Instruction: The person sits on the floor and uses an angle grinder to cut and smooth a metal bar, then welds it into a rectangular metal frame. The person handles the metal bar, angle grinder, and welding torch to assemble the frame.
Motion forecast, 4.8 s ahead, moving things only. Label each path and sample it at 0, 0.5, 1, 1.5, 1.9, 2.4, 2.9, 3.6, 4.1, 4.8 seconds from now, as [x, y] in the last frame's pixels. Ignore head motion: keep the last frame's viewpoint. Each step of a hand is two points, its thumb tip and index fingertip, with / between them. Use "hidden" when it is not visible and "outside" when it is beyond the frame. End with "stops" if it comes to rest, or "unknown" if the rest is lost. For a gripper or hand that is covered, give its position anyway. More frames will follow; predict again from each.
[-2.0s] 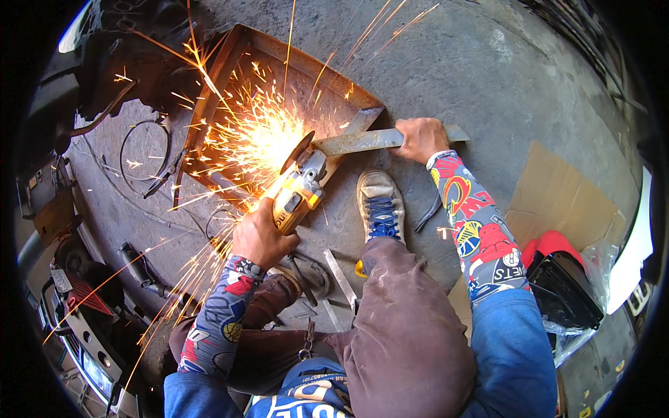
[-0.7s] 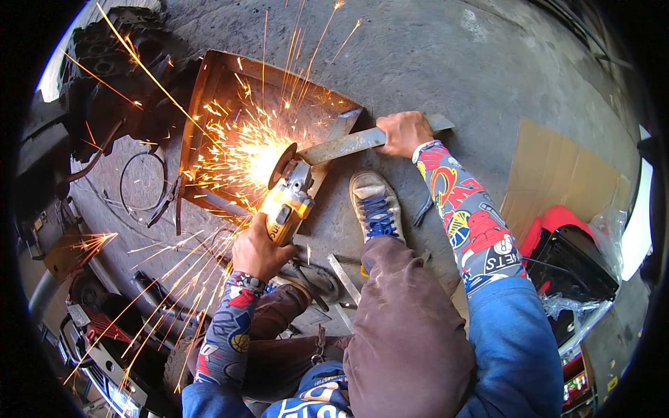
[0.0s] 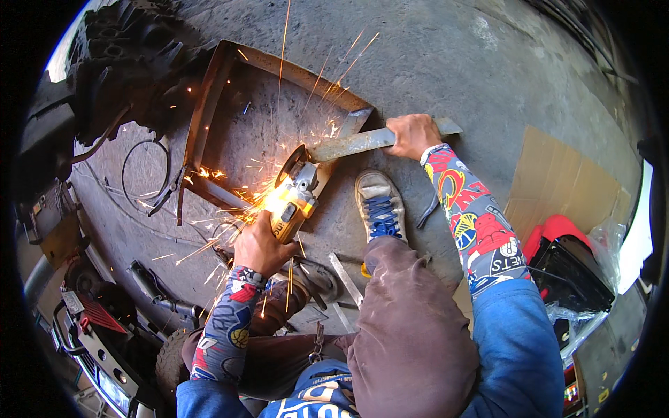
yellow angle grinder: [289, 209] [289, 207] [290, 206] [289, 210] [284, 217] [289, 214] [244, 246] [268, 221] [265, 211] [248, 228]
rusty angle iron bar: [383, 138] [383, 138] [384, 139] [382, 140] [381, 139] [384, 141] [379, 155] [373, 151] [376, 150] [368, 136]
left hand: [293, 244]/[269, 220] [291, 242]/[271, 217] [288, 241]/[272, 216] [289, 242]/[272, 219] [281, 251]/[264, 232] [284, 246]/[268, 224] [261, 269]/[245, 259] [260, 252]/[250, 226] [252, 239]/[248, 214] [259, 258]/[246, 236]
right hand: [383, 142]/[395, 133] [385, 142]/[397, 133] [387, 142]/[397, 133] [391, 141]/[400, 133] [392, 142]/[401, 133] [395, 142]/[402, 134] [402, 160]/[405, 148] [392, 155]/[396, 146] [389, 151]/[392, 143] [390, 147]/[393, 142]

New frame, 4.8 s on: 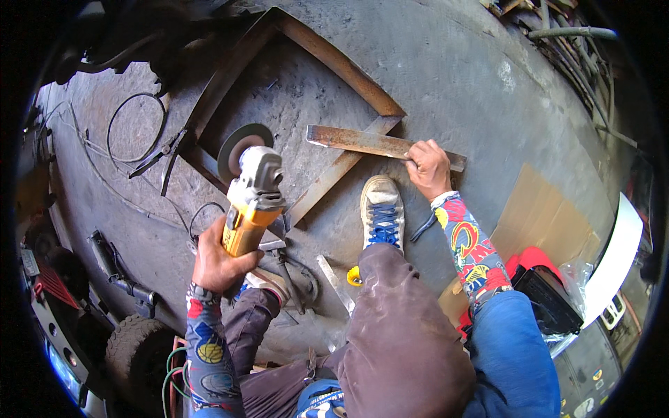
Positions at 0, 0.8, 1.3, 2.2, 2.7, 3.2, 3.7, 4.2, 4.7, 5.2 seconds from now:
yellow angle grinder: [249, 217] [318, 235] [328, 222] [313, 219] [301, 214] [220, 222] [184, 233] [205, 222] [160, 249] [187, 269]
left hand: [258, 254]/[244, 226] [328, 268]/[326, 249] [337, 249]/[338, 232] [323, 243]/[323, 230] [307, 236]/[316, 227] [228, 250]/[245, 219] [171, 251]/[200, 216] [176, 249]/[204, 218] [168, 253]/[171, 252] [196, 265]/[190, 279]
right hand: [406, 162]/[411, 158] [418, 150]/[419, 146] [423, 148]/[421, 141] [422, 146]/[421, 140] [423, 146]/[421, 140] [319, 274]/[308, 246] [264, 297]/[255, 287] [262, 298]/[259, 275] [322, 194]/[321, 179] [458, 198]/[469, 176]

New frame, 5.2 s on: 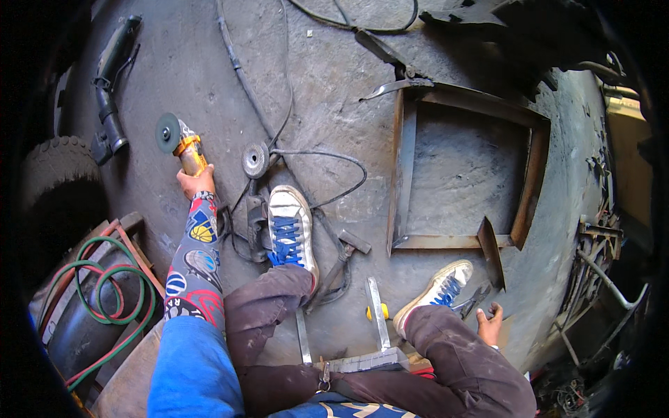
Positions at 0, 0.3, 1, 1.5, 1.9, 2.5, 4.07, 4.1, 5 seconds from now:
rusty angle iron bar: [491, 253] [492, 256] [549, 269] [452, 252] [448, 238] [452, 236] [453, 239] [453, 240] [453, 225]
left hand: [208, 165]/[185, 170] [205, 160]/[185, 175] [401, 296]/[391, 297] [418, 249]/[420, 263] [408, 240]/[415, 248] [416, 237]/[419, 244] [421, 245]/[428, 250] [422, 244]/[429, 251] [418, 239]/[426, 222]
right hand: [481, 310]/[495, 302] [494, 281]/[513, 278] [528, 266]/[522, 271] [453, 249]/[448, 251] [459, 237]/[451, 239] [473, 236]/[462, 239] [473, 238]/[465, 238] stops

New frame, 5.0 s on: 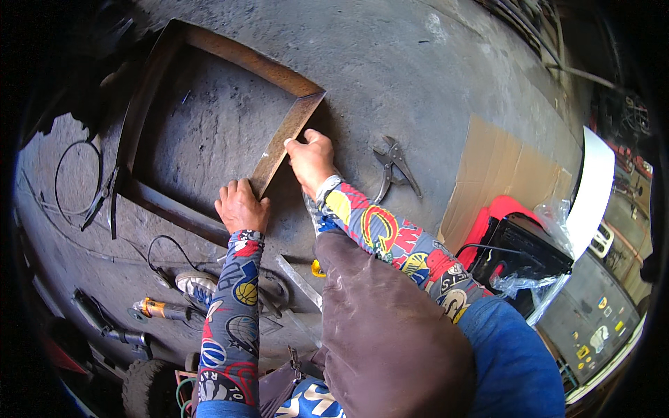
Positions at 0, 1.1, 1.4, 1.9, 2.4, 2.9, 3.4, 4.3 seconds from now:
rusty angle iron bar: [279, 149] [277, 160] [280, 154] [294, 143] [289, 140] [299, 147] [287, 149] [291, 155]
black welding torch: [192, 301] [192, 301] [192, 301] [192, 301] [192, 301] [208, 286] [210, 314] [97, 298]
left hand: [262, 201]/[247, 188] [163, 285]/[163, 274] [168, 351]/[172, 346] [182, 353]/[181, 348] [189, 342]/[189, 338] [224, 290]/[215, 295] [224, 313]/[213, 312] [105, 311]/[104, 301]
right hand: [287, 139]/[294, 148] [277, 144]/[297, 144] [283, 139]/[301, 138] [291, 127]/[305, 121] [290, 121]/[309, 116] [298, 130]/[313, 118] [287, 131]/[303, 123] [296, 138]/[308, 128]

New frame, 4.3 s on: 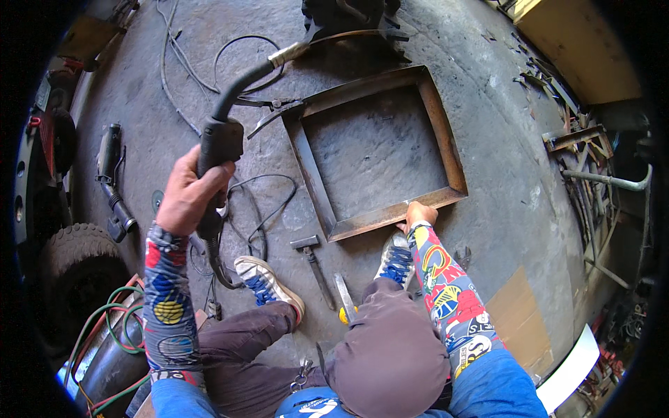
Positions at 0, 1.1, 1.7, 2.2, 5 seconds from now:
rusty angle iron bar: [397, 213] [396, 215] [395, 215] [418, 201] hidden
black welding torch: [219, 148] [270, 161] [260, 150] [405, 219] [407, 213]
left hand: [233, 164]/[232, 158] [286, 153]/[276, 153] [280, 140]/[270, 145] [416, 228]/[411, 226] [417, 222]/[410, 220]

